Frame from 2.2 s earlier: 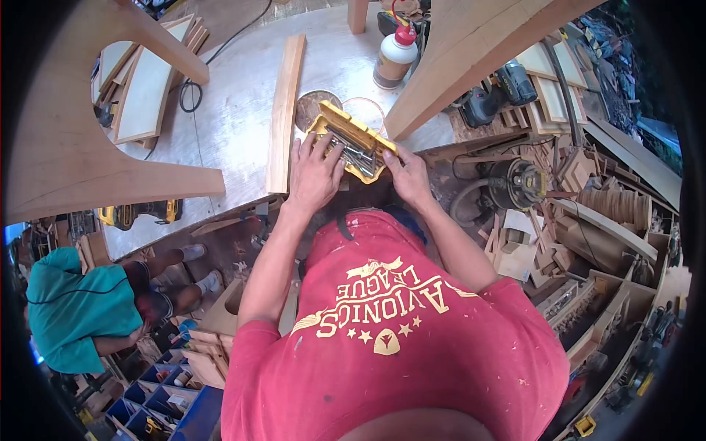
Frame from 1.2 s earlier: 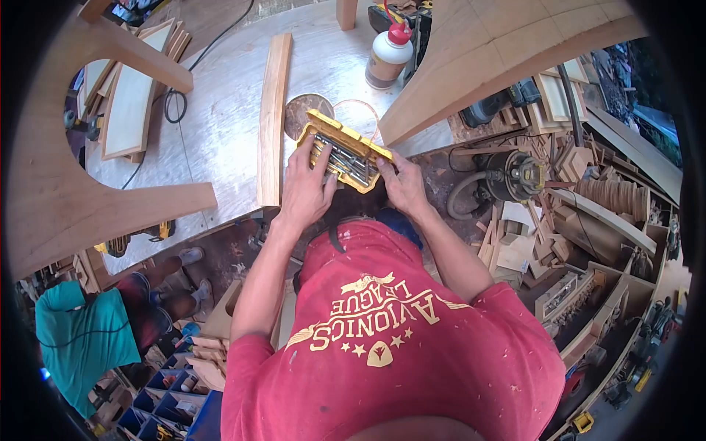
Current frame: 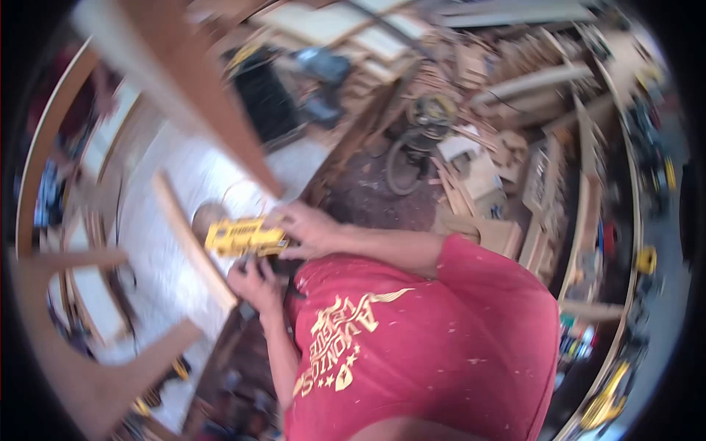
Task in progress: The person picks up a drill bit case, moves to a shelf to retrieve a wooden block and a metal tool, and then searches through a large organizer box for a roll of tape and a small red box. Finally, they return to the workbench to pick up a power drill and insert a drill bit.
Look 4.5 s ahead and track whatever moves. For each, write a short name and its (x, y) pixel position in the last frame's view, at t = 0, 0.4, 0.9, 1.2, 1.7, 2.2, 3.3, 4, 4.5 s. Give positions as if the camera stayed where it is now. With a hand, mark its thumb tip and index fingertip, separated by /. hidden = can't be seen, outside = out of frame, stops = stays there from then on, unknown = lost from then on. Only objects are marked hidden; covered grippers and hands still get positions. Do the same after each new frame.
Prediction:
yellow drill bit case: (247, 237) (251, 234) (258, 235) (250, 236) (247, 232) (248, 251) (257, 242) (254, 244) (259, 250)
left hand: (263, 260)/(254, 258) (276, 259)/(271, 252) (292, 271)/(283, 253) (285, 277)/(272, 260) (277, 249)/(262, 242) (272, 275)/(244, 275) (271, 261)/(271, 257) (258, 250)/(233, 272) (262, 272)/(269, 255)
right hand: (286, 255)/(266, 224) (273, 231)/(270, 223) (274, 229)/(274, 224) (279, 225)/(273, 221) (274, 219)/(261, 206) (279, 250)/(249, 232) (264, 223)/(261, 228) (264, 229)/(256, 226) (298, 248)/(256, 238)

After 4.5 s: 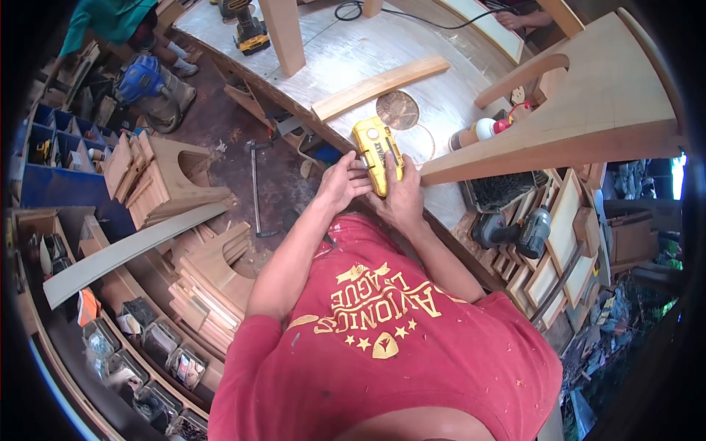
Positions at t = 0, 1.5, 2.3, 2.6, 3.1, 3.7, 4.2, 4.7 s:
yellow drill bit case: (377, 154) (160, 267) (105, 255) (84, 283) hidden hidden hidden hidden
left hand: (352, 153)/(366, 163) (167, 278)/(172, 272) (98, 252)/(101, 257) (95, 269)/(99, 283) (165, 301)/(174, 313) (262, 310)/(272, 313) (265, 295)/(274, 304) (275, 290)/(284, 299)
right hand: (373, 194)/(391, 154) (186, 268)/(152, 264) (112, 231)/(95, 247) (86, 253)/(73, 276) unknown

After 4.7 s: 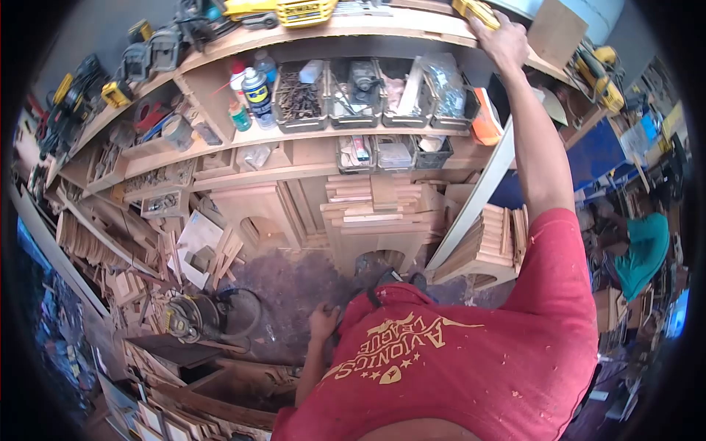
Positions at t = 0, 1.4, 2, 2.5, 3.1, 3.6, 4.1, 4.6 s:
long pale grey board: (477, 201) (477, 201) (477, 201) (477, 201) (477, 201) (477, 201) (493, 157) (478, 146)
left hand: (338, 309)/(326, 301) (395, 299)/(389, 289) (432, 290)/(426, 280) (425, 305)/(420, 296) (446, 305)/(441, 295) (420, 310)/(409, 305) (374, 307)/(368, 309) (434, 321)/(422, 325)
right hand: (471, 21)/(495, 12) (496, 313)/(493, 311) (504, 311)/(500, 308) (505, 312)/(501, 312) (499, 316)/(496, 315) (497, 292)/(493, 292) (507, 154)/(513, 152) (496, 157)/(495, 154)

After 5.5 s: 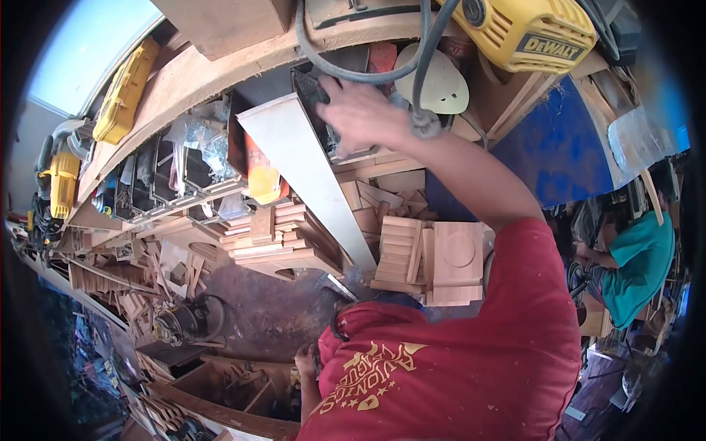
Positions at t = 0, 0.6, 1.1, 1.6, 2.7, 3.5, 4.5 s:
small dark plastic parts box: (310, 94) (325, 87) (326, 107) (309, 145) hidden hidden hidden
left hand: (312, 346)/(310, 345) (320, 362)/(315, 359) (324, 356)/(319, 356) (317, 371)/(316, 370) (267, 376)/(269, 379) (242, 345)/(243, 345) (202, 351)/(206, 353)
right hand: (349, 145)/(329, 110) (354, 109)/(323, 51) (341, 126)/(308, 76) (341, 200)/(333, 187) (250, 165)/(265, 153) (253, 201)/(251, 189) (197, 276)/(202, 269)

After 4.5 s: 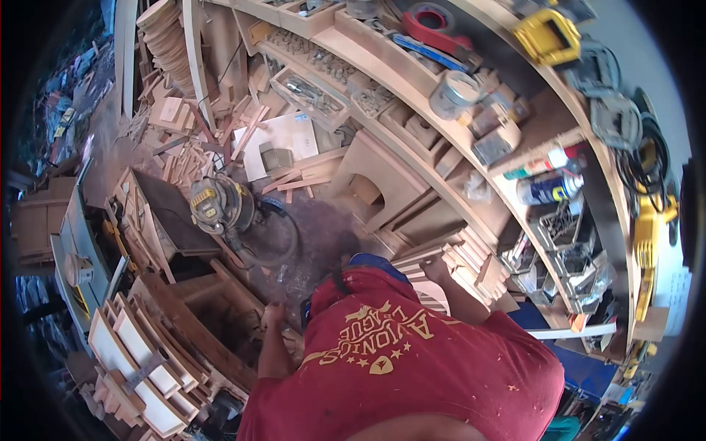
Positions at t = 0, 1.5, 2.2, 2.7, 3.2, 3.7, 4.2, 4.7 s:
left hand: (282, 301)/(279, 303) (245, 19)/(237, 11) outside outside outside outside outside outside
right hand: (420, 264)/(424, 260) (356, 172)/(356, 174) (339, 203)/(347, 204) (336, 193)/(344, 192) (333, 184)/(341, 187) (332, 180)/(338, 183) (325, 181)/(333, 182) (330, 187)/(336, 188)

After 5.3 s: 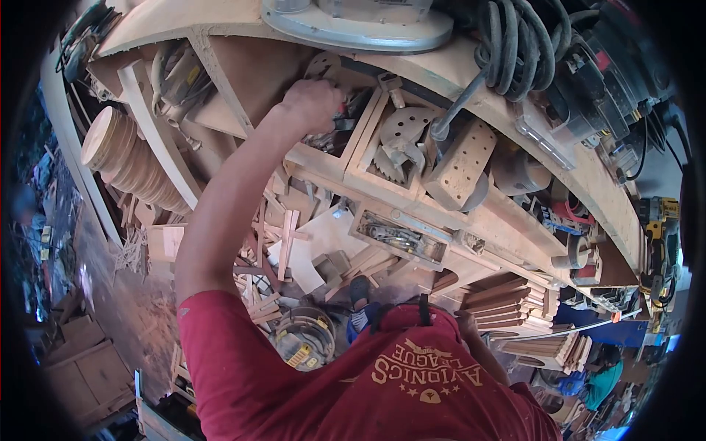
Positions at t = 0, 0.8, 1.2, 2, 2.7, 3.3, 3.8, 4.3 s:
bunch of tape rolls and blue packet: (568, 215) (568, 215) (568, 215) (568, 215) (568, 215) (573, 224) (578, 224) (545, 278)
left hand: (326, 122)/(338, 94) (316, 78)/(321, 67) (316, 128)/(326, 116) (311, 118)/(315, 101) (547, 249)/(559, 224) (561, 235)/(578, 202) (569, 232)/(591, 201) (528, 299)/(562, 261)
right hand: (450, 321)/(450, 318) (454, 318)/(454, 312) (446, 312)/(451, 304) (452, 311)/(456, 304) (569, 269)/(576, 260) (550, 300)/(556, 289) (552, 299)/(557, 291) (573, 264)/(579, 253)

